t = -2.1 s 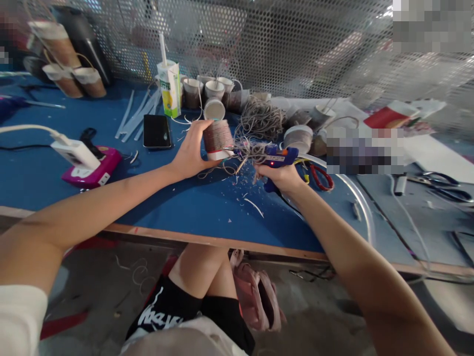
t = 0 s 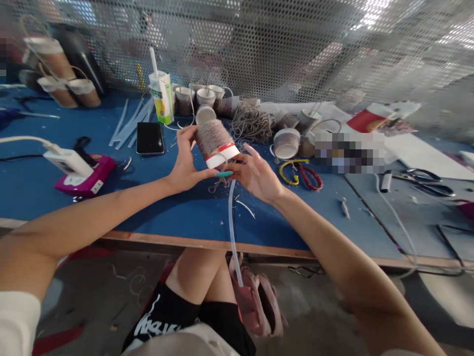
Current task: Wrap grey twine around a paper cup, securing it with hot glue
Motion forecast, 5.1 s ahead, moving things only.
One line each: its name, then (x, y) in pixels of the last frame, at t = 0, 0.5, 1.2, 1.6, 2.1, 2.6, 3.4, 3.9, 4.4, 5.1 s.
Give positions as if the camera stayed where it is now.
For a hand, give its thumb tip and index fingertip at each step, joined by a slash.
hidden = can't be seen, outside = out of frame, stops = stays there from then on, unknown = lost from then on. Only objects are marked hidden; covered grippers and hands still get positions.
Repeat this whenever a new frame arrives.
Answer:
twine-wrapped paper cup: (216, 143) (214, 144) (212, 151) (218, 155) (221, 153) (219, 155) (209, 147) (206, 149) (204, 146) (202, 143)
grey twine strand: (226, 172) (236, 158) (242, 158) (239, 165) (238, 171) (235, 176) (227, 167) stops
left hand: (216, 179)/(198, 127) (218, 173)/(203, 127) (218, 175)/(211, 131) (219, 177)/(214, 134) (218, 179)/(213, 137) (219, 178)/(215, 137) (205, 163)/(203, 130) (198, 162)/(209, 131) (202, 163)/(202, 131) (205, 158)/(200, 124)
right hand: (246, 150)/(230, 149) (246, 154)/(249, 176) (252, 145)/(259, 139) (228, 166)/(241, 162) (226, 167)/(239, 185) (228, 173)/(241, 187) (269, 179)/(259, 172) unknown

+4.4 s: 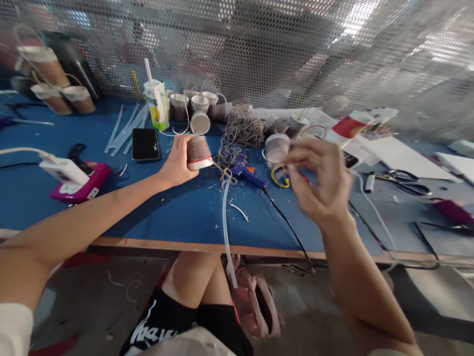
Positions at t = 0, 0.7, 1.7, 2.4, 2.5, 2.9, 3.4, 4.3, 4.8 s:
blue hot glue gun: (244, 172) (245, 168) (250, 169) (254, 168) (255, 167) (257, 162) (241, 169) stops
left hand: (197, 169)/(196, 138) (200, 164)/(195, 132) (208, 171)/(195, 135) (206, 169)/(192, 134) (207, 169)/(193, 134) (208, 172)/(193, 134) (207, 165)/(194, 130) (210, 176)/(198, 136) (209, 178)/(199, 138)

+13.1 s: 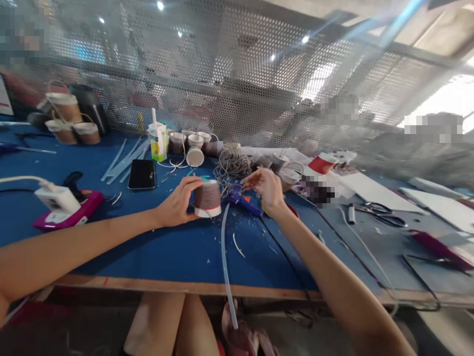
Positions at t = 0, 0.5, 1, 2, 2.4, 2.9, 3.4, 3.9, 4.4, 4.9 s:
twine-wrapped paper cup: (207, 198) (205, 200) (205, 198) (193, 181) (193, 182) (194, 181) (194, 181) (193, 181) (197, 181) (198, 181)
blue hot glue gun: (243, 201) (243, 201) (238, 197) (238, 198) (236, 198) (240, 196) (242, 194) (245, 193) (245, 189) (238, 200)
left hand: (205, 212)/(205, 182) (202, 216)/(205, 185) (204, 215)/(204, 183) (202, 200)/(190, 166) (202, 201)/(190, 167) (203, 200)/(189, 167) (202, 197)/(188, 166) (201, 197)/(186, 166) (201, 202)/(185, 165) (198, 207)/(185, 164)
right hand: (264, 160)/(258, 176) (241, 182)/(244, 188) (241, 209)/(244, 195) (225, 202)/(232, 211) (222, 203)/(232, 212) (222, 203)/(234, 213) (224, 203)/(238, 210) (226, 198)/(241, 210) (230, 193)/(242, 197) (238, 196)/(239, 192)

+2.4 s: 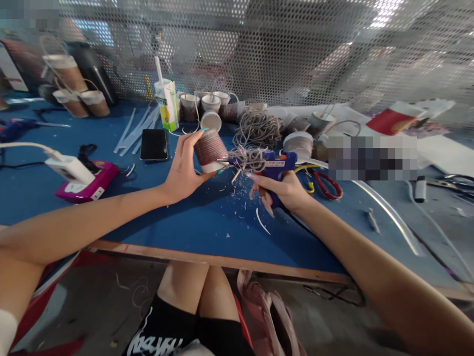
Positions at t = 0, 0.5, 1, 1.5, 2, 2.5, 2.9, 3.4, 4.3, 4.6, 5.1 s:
twine-wrapped paper cup: (210, 151) (211, 151) (211, 151) (211, 151) (215, 150) (216, 150) (218, 152) (222, 158) stops
blue hot glue gun: (273, 164) (277, 162) (280, 160) (283, 159) (278, 157) (271, 169) stops
grey twine strand: (233, 175) (233, 175) (233, 175) (233, 175) (233, 175) (243, 167) (227, 182) (251, 164) (250, 177) stops
left hand: (221, 174)/(205, 132) (222, 172)/(205, 132) (221, 170)/(204, 132) (220, 170)/(202, 132) (221, 175)/(199, 131) (217, 181)/(200, 129) (218, 182)/(202, 131) (218, 187)/(208, 135) (222, 186)/(214, 137) (221, 184)/(211, 136) (222, 187)/(211, 140)
right hand: (247, 176)/(258, 187) (247, 176)/(261, 188) (249, 175)/(266, 185) (251, 170)/(270, 185) (255, 165)/(271, 169) (267, 167)/(268, 162) (259, 172)/(247, 182) (261, 161)/(272, 163) (268, 162)/(266, 180) (292, 144)/(292, 167) (286, 150)/(278, 175)

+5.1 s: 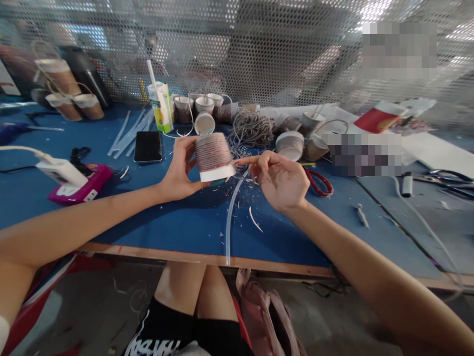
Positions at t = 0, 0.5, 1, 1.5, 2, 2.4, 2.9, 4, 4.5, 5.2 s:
twine-wrapped paper cup: (215, 157) (224, 168) (222, 170) (209, 157) (199, 144) (206, 150) (206, 151) (204, 149) (206, 151) (209, 154)
blue hot glue gun: (256, 168) (256, 168) (256, 168) (262, 168) (290, 137) (272, 156) (264, 161) (270, 155) (257, 165) (256, 167)
grey twine strand: (241, 173) (246, 184) (210, 189) (210, 189) (210, 189) (210, 189) (210, 189) (210, 189) (210, 189) (235, 174)
left hand: (215, 186)/(202, 140) (215, 197)/(216, 145) (220, 197)/(222, 146) (205, 174)/(202, 137) (210, 167)/(187, 131) (214, 172)/(197, 129) (215, 173)/(200, 131) (214, 172)/(197, 130) (214, 172)/(198, 130) (216, 178)/(201, 132)
right hand: (274, 148)/(268, 173) (227, 195)/(242, 144) (233, 194)/(240, 139) (266, 178)/(269, 166) (270, 143)/(278, 146) (256, 161)/(258, 177) (243, 175)/(252, 182) (248, 163)/(265, 179) (253, 175)/(268, 155) (253, 164)/(262, 173)

